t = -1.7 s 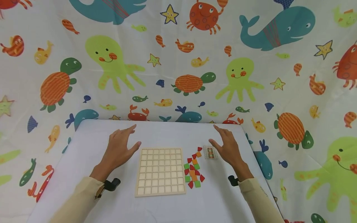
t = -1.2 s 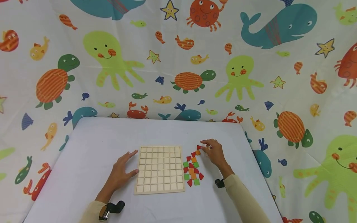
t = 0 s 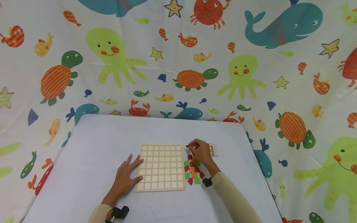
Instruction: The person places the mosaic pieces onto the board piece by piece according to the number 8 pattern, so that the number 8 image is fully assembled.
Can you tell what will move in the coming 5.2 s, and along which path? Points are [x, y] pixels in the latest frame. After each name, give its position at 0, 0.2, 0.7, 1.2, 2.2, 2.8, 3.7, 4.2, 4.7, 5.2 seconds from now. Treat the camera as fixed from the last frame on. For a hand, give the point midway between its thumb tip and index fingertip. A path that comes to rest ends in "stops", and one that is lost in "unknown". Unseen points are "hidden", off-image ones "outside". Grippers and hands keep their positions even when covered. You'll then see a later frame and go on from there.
red quarter-circle tile: [187, 146] [178, 148] [161, 152] [155, 155] stops
right hand: [185, 147] [176, 149] [160, 153] [152, 155] [150, 154] [151, 154] [166, 152] [188, 150] [195, 151] [196, 151]

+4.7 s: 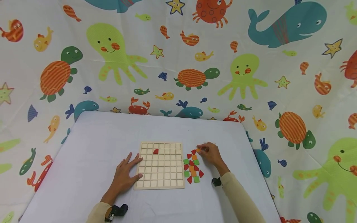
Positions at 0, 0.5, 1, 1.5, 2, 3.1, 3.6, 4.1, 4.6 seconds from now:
orange square tile: [199, 150] [199, 150] [182, 146] [163, 149] stops
red quarter-circle tile: [194, 152] [194, 152] [194, 152] [194, 152] [194, 152] [193, 152] [193, 147] [175, 148] [167, 151]
right hand: [195, 150] [195, 149] [178, 145] [159, 149] [158, 152] [191, 152] [189, 148] [172, 148] [164, 150]

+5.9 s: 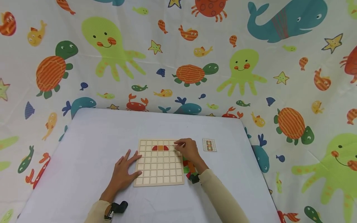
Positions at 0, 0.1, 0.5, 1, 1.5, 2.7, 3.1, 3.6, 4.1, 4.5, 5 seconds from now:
green square tile: [185, 159] [185, 159] [185, 159] [185, 158] [181, 155] [154, 154] stops
right hand: [171, 146] [175, 146] [182, 155] [182, 159] [178, 154] [150, 153] [156, 154] [182, 154] [193, 157] [195, 159] [189, 153]

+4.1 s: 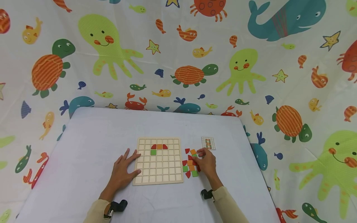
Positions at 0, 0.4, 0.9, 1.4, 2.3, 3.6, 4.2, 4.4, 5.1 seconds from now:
green square tile: [195, 157] [196, 157] [191, 152] [174, 150] [165, 152] stops
red quarter-circle tile: [187, 151] [187, 151] [187, 151] [187, 151] [187, 151] [187, 151] [187, 152] [182, 150] [161, 153]
right hand: [192, 155] [195, 157] [188, 152] [172, 150] [162, 152] [184, 149] [183, 151] [179, 150] [159, 154]

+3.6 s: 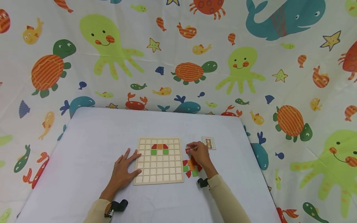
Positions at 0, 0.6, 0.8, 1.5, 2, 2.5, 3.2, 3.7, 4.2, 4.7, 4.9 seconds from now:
red quarter-circle tile: [187, 151] [187, 151] [182, 150] [162, 152] [153, 158] stops
orange square tile: [194, 152] [194, 152] [194, 152] [194, 152] [194, 152] [194, 152] [194, 152] [194, 152] [193, 152] [191, 151] [186, 150]
right hand: [184, 149] [183, 151] [179, 150] [159, 153] [151, 158] [151, 158] [168, 154] [188, 152] [191, 153] [189, 152] [184, 151]

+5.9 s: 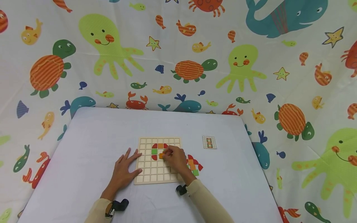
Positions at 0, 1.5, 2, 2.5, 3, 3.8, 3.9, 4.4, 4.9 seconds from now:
red quarter-circle tile: [190, 157] [191, 157] [190, 156] [185, 153] [175, 153] [166, 157] stops
right hand: [159, 155] [186, 156] [187, 157] [182, 153] [172, 153] [162, 156] [162, 156] [170, 154] [186, 156]

